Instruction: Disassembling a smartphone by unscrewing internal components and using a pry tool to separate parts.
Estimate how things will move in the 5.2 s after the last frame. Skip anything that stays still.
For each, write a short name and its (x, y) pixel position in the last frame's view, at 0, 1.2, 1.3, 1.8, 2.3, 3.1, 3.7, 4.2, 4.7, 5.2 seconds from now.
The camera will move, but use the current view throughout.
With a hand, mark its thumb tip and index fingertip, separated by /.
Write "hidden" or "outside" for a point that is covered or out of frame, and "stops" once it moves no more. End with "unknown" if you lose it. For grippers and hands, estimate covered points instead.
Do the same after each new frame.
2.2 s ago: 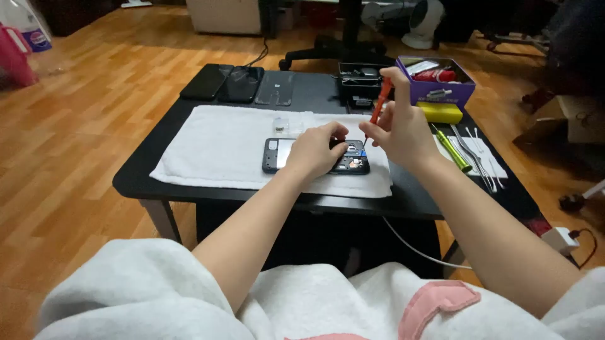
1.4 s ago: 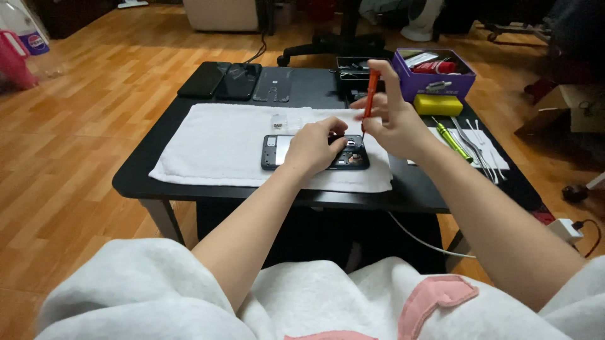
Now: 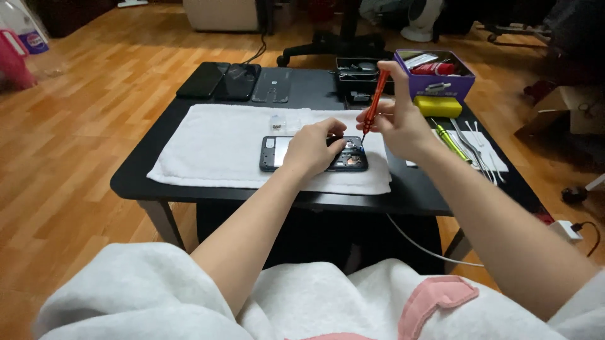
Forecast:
right hand: (375, 118)/(376, 67) (362, 123)/(369, 64) (357, 121)/(371, 64) (362, 121)/(369, 64) (353, 119)/(361, 66) (359, 118)/(371, 66) (365, 121)/(369, 66) (358, 119)/(372, 64) (370, 123)/(367, 64) (356, 121)/(361, 63)

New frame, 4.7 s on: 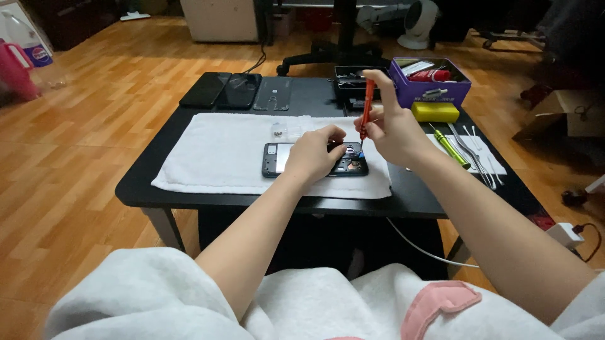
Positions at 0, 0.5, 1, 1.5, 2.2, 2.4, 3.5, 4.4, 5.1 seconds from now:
red precision screwdriver: (367, 109) (365, 108) (369, 110) (370, 112) (396, 128) (396, 129) (393, 130) stops
left hand: (343, 148)/(344, 138) (344, 147)/(343, 139) (346, 146)/(344, 138) (345, 146)/(343, 136) (272, 137)/(279, 132) (274, 140)/(278, 134) (268, 138)/(276, 136) (268, 141)/(273, 139) (269, 140)/(271, 136)
right hand: (370, 128)/(365, 72) (356, 127)/(360, 71) (371, 123)/(369, 75) (357, 125)/(373, 75) (386, 128)/(433, 105) (386, 129)/(430, 104) (384, 131)/(418, 107) (383, 132)/(415, 107) (381, 133)/(411, 108)

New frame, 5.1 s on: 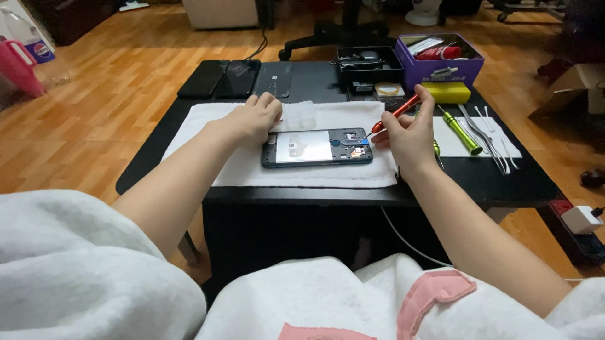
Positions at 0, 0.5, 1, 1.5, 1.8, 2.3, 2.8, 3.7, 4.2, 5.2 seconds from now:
red precision screwdriver: (396, 114) (394, 115) (395, 112) (396, 110) (395, 109) (394, 110) (387, 110) (382, 109) stops
left hand: (270, 127)/(271, 124) (269, 124)/(272, 123) (274, 105)/(281, 103) (322, 129)/(326, 126) (325, 126)/(328, 122) (342, 128)/(346, 123) (335, 131)/(341, 107) (342, 136)/(343, 104) (344, 136)/(342, 108) (346, 141)/(349, 115)
right hand: (385, 116)/(417, 88) (384, 116)/(414, 90) (385, 117)/(423, 87) (387, 113)/(430, 85) (384, 111)/(427, 82) (383, 111)/(424, 83) (375, 112)/(372, 102) (364, 111)/(362, 134) stops

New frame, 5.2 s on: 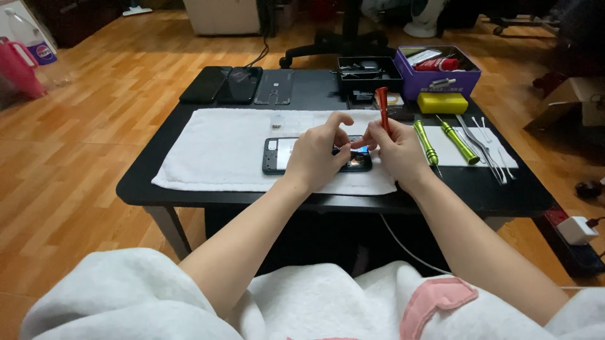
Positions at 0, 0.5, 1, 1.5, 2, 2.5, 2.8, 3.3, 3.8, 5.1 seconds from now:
red precision screwdriver: (384, 115) (384, 115) (421, 114) (411, 119) (411, 118) (408, 119) (406, 120) (406, 120) (404, 119) (396, 119)
right hand: (368, 121)/(361, 139) (372, 122)/(366, 137) (423, 102)/(395, 111) (401, 109)/(386, 115) (400, 108)/(382, 117) (397, 109)/(379, 119) (396, 109)/(377, 121) (398, 111)/(381, 121) (390, 110)/(379, 124) (383, 113)/(376, 120)

